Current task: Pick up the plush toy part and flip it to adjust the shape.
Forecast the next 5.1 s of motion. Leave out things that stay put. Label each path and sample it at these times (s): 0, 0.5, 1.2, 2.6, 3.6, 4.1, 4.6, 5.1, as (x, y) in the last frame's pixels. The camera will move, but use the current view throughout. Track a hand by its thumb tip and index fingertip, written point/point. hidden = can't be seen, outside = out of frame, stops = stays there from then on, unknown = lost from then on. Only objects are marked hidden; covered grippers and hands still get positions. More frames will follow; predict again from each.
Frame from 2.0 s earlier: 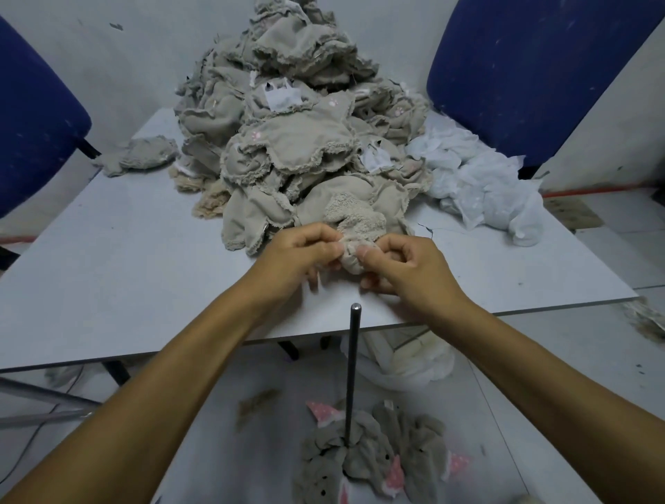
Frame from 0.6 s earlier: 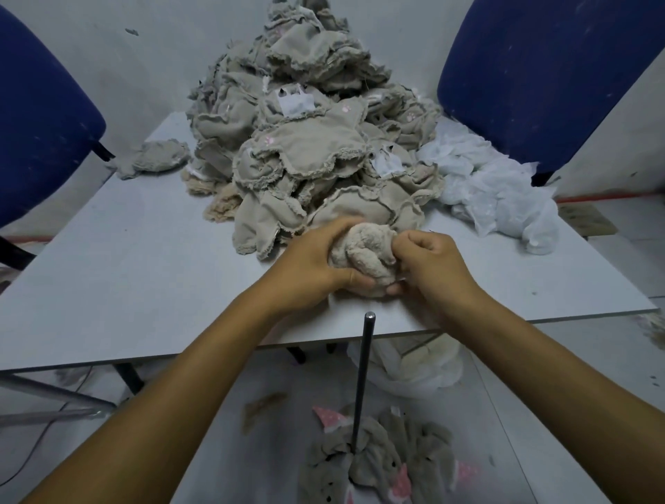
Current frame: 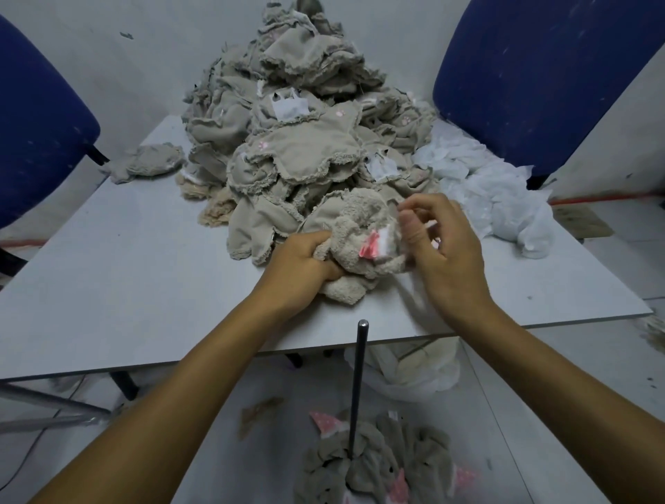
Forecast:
grey plush toy skin with pink hat: (359, 245) (347, 216) (357, 284) (392, 258) (396, 338) (357, 342) stops
left hand: (341, 272)/(360, 249) (292, 233)/(295, 225) (342, 261)/(357, 245) (362, 257)/(358, 241) (346, 344)/(353, 330) (346, 375)/(338, 343) (347, 349)/(351, 330) (312, 359)/(320, 371)
right hand: (402, 205)/(398, 204) (437, 195)/(440, 195) (358, 308)/(376, 279) (391, 250)/(438, 183) (393, 327)/(391, 308) (357, 362)/(346, 303) (374, 370)/(357, 286) (370, 343)/(376, 302)

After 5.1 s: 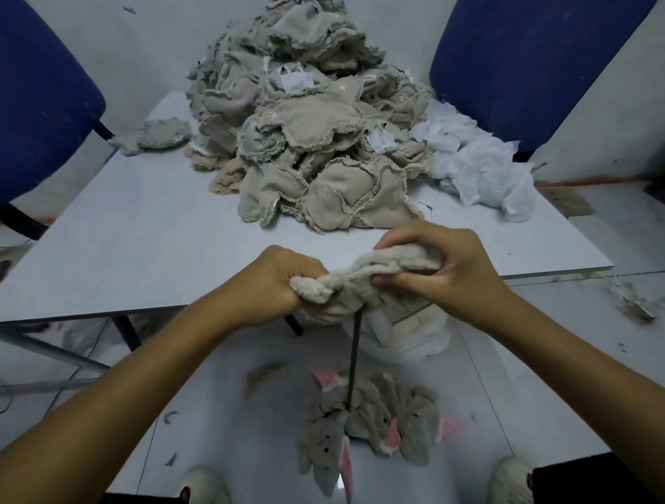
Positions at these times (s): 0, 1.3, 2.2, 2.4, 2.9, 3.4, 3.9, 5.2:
grey plush toy skin with pink hat: (362, 281) (372, 281) (371, 281) (369, 288) (372, 278) (366, 296) (371, 281) (359, 300)
left hand: (320, 300)/(328, 301) (362, 252)/(340, 279) (376, 261)/(351, 267) (371, 283)/(338, 287) (363, 257)/(371, 241) (362, 298)/(338, 303) (372, 306)/(361, 287) (344, 305)/(320, 305)
right hand: (371, 274)/(376, 242) (382, 252)/(394, 283) (380, 258)/(395, 270) (375, 270)/(392, 278) (390, 251)/(388, 253) (375, 284)/(378, 284) (358, 275)/(369, 240) (372, 288)/(380, 247)

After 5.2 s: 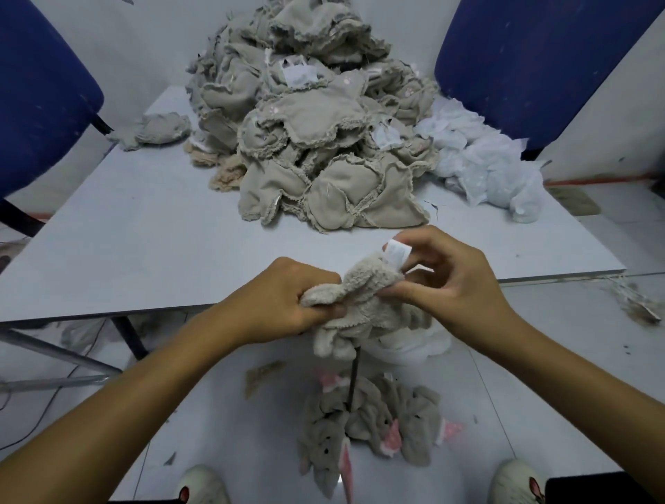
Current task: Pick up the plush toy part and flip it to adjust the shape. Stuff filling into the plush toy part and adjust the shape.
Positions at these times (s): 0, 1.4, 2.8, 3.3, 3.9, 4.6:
grey plush toy skin with pink hat: (364, 303) (349, 282) (363, 295) (355, 287) (358, 287) (366, 234)
left hand: (347, 308)/(322, 308) (332, 275)/(329, 247) (375, 291)/(366, 276) (362, 265)/(353, 289) (377, 262)/(369, 259) (336, 199)/(346, 166)
right hand: (377, 292)/(385, 249) (386, 280)/(378, 254) (376, 289)/(382, 285) (373, 271)/(371, 264) (377, 275)/(378, 281) (391, 225)/(396, 189)

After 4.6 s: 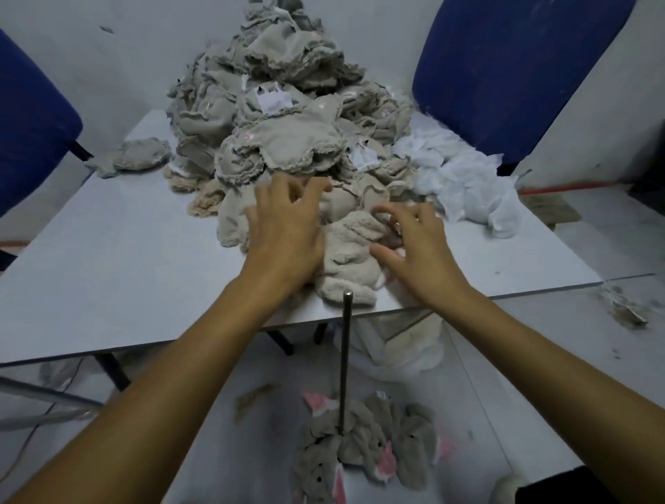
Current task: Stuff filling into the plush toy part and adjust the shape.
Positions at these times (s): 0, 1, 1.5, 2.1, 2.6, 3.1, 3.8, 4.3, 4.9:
grey plush toy skin with pink hat: (346, 258) (368, 261) (356, 261) (335, 292) (327, 292) (329, 289) (330, 288) (332, 285) (327, 289)
small white filling pouch: hidden hidden (415, 219) (380, 245) (375, 261) (370, 276) (346, 265) (358, 256) (348, 260)
left hand: (314, 224)/(323, 190) (372, 247)/(375, 241) (355, 251)/(359, 244) (351, 254)/(356, 255) (345, 242)/(353, 237) (344, 245)/(346, 241) (343, 242)/(348, 238) (345, 235)/(342, 230) (342, 235)/(344, 230)
right hand: (370, 248)/(373, 211) (453, 242)/(445, 211) (411, 221)/(406, 203) (358, 240)/(371, 227) (350, 260)/(348, 266) (354, 271)/(343, 262) (351, 263)/(346, 250) (358, 255)/(355, 244) (350, 261)/(348, 235)

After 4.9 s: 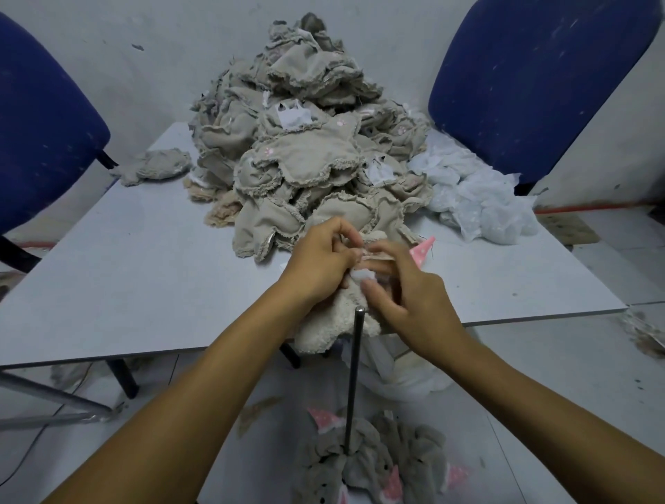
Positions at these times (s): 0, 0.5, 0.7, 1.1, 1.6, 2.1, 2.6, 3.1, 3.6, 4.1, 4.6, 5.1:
grey plush toy skin with pink hat: (339, 303) (364, 292) (366, 282) (362, 280) (354, 250) (355, 256) (363, 243) (421, 457) stops
inside-out grey plush toy skin: (357, 211) (357, 211) (357, 211) (357, 211) (357, 211) (357, 211) (357, 211) (357, 211) (373, 224) (352, 247) (354, 269) (357, 285)
left hand: (356, 250)/(359, 245) (375, 279)/(382, 243) (356, 268)/(372, 224) (355, 259)/(371, 232) (343, 223)/(332, 192) (348, 216)/(341, 211) (339, 195)/(326, 190) (339, 226)/(347, 225) (356, 241)/(363, 242) (337, 232)/(336, 220) (334, 222)/(348, 207) (346, 238)/(362, 230)
right hand: (364, 277)/(363, 251) (378, 279)/(384, 247) (374, 274)/(367, 240) (365, 255)/(372, 227) (383, 246)/(383, 190) (382, 229)/(385, 188) (396, 207)/(400, 163) (412, 200)/(385, 211) (383, 254)/(391, 198) (364, 253)/(361, 234) (362, 257)/(357, 225) (364, 276)/(364, 241)

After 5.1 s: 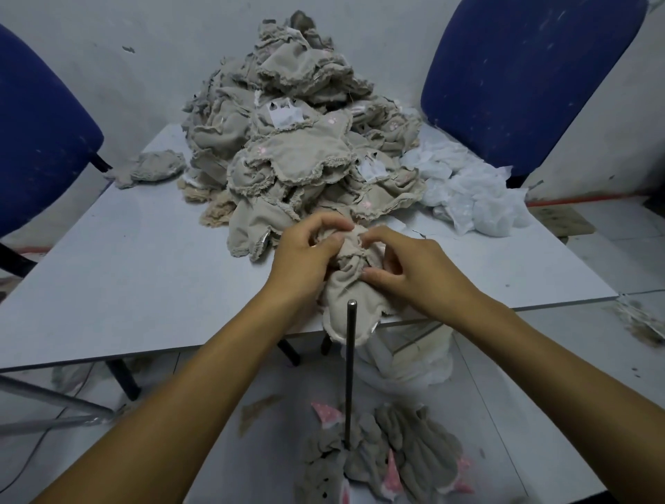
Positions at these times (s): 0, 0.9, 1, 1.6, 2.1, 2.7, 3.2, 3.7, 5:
inside-out grey plush toy skin: (351, 281) (346, 294) (354, 299) (344, 283) (352, 334) (363, 268) (351, 278) (356, 277) (349, 276)
left hand: (339, 234)/(355, 226) (371, 273)/(354, 282) (364, 311)/(352, 288) (354, 294)/(338, 291) (332, 347)/(339, 332) (364, 274)/(351, 264) (346, 265)/(341, 260) (369, 280)/(352, 275) (358, 290)/(349, 277)
right hand: (357, 271)/(357, 236) (351, 275)/(350, 279) (366, 276)/(356, 273) (369, 291)/(380, 294) (360, 348)/(372, 337) (368, 257)/(376, 257) (344, 288)/(358, 280) (371, 266)/(380, 274) (370, 283)/(398, 292)

